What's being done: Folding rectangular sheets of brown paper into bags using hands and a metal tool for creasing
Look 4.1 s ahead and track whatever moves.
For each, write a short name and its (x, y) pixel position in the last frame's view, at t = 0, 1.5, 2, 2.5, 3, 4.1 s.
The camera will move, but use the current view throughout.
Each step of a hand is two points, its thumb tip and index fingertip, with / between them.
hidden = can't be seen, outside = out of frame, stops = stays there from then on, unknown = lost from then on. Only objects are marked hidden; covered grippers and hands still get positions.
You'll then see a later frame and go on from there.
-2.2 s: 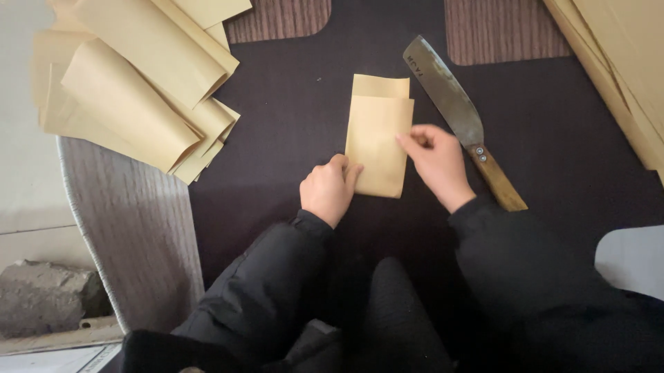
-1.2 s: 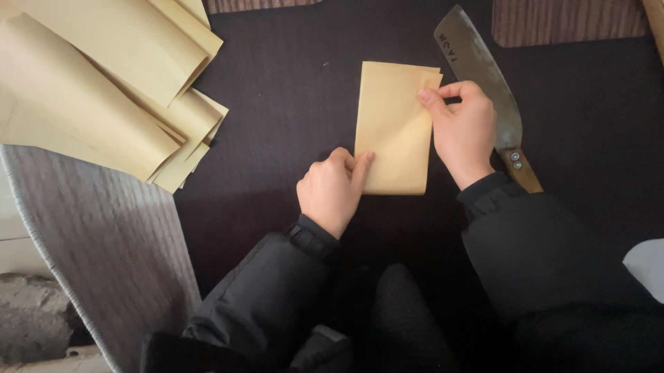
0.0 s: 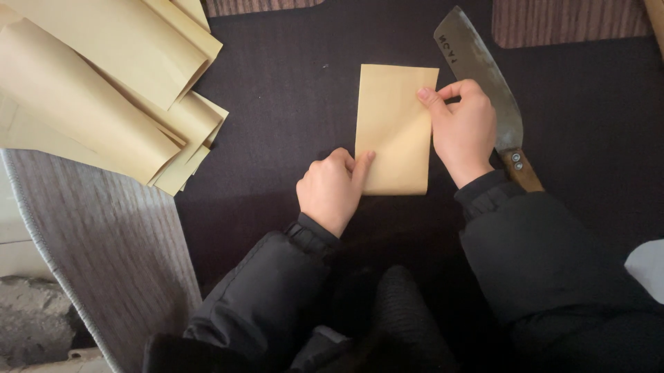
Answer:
folded brown paper sheet: (395, 130) (399, 130) (398, 131) (413, 157) (422, 153) (397, 154)
left hand: (370, 156)/(350, 176) (394, 110)/(395, 57) (393, 70)/(391, 71) (364, 119)/(361, 128) (352, 176)/(351, 179) (351, 182)/(351, 184)
right hand: (426, 88)/(440, 99) (421, 89)/(440, 101) (421, 90)/(441, 102) (397, 112)/(430, 110) (346, 159)/(346, 140) (412, 138)/(419, 94)

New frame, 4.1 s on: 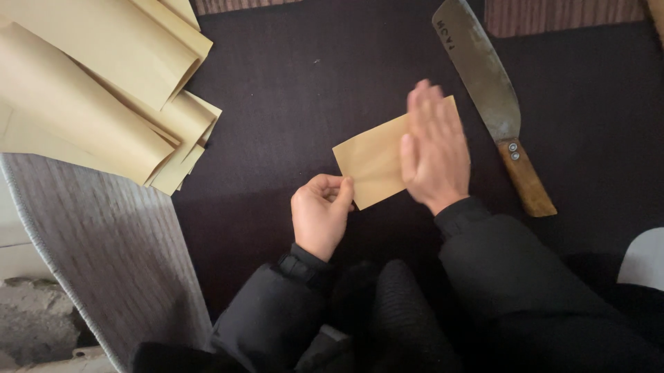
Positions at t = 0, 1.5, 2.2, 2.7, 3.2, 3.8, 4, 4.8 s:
folded brown paper sheet: (394, 153) (306, 82) (301, 83) (339, 101) (350, 119) (351, 121) (349, 122) (122, 67)
metal knife with wooden handle: (496, 106) (487, 145) (455, 167) (429, 180) (418, 144) (419, 143) (419, 143) (486, 117)
left hand: (348, 182)/(349, 184) (271, 146)/(271, 163) (269, 148)/(276, 154) (290, 152)/(290, 152) (303, 162)/(303, 162) (302, 163)/(302, 163) (298, 162)/(298, 163) (142, 150)/(157, 178)
right hand: (409, 136)/(414, 92) (494, 191)/(513, 172) (473, 203)/(493, 183) (445, 210)/(458, 186) (431, 176)/(444, 153) (432, 177)/(443, 151) (433, 178)/(444, 152) (483, 165)/(530, 139)

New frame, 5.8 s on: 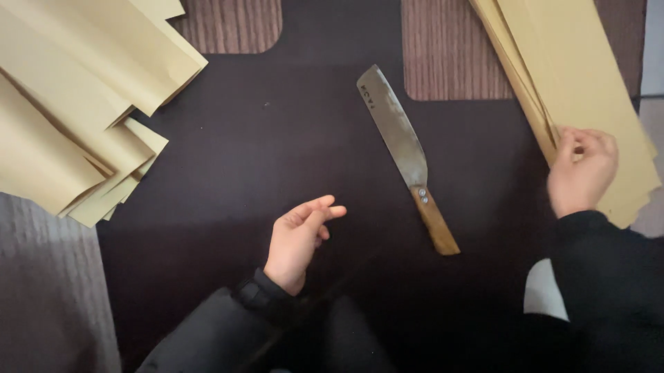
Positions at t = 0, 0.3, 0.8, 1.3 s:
left hand: (326, 209)/(334, 199) (318, 208)/(326, 196) (314, 200)/(322, 193) (314, 199)/(325, 191)
right hand: (569, 132)/(566, 132) (584, 95)/(589, 90) (565, 88)/(566, 89) (550, 87)/(573, 95)

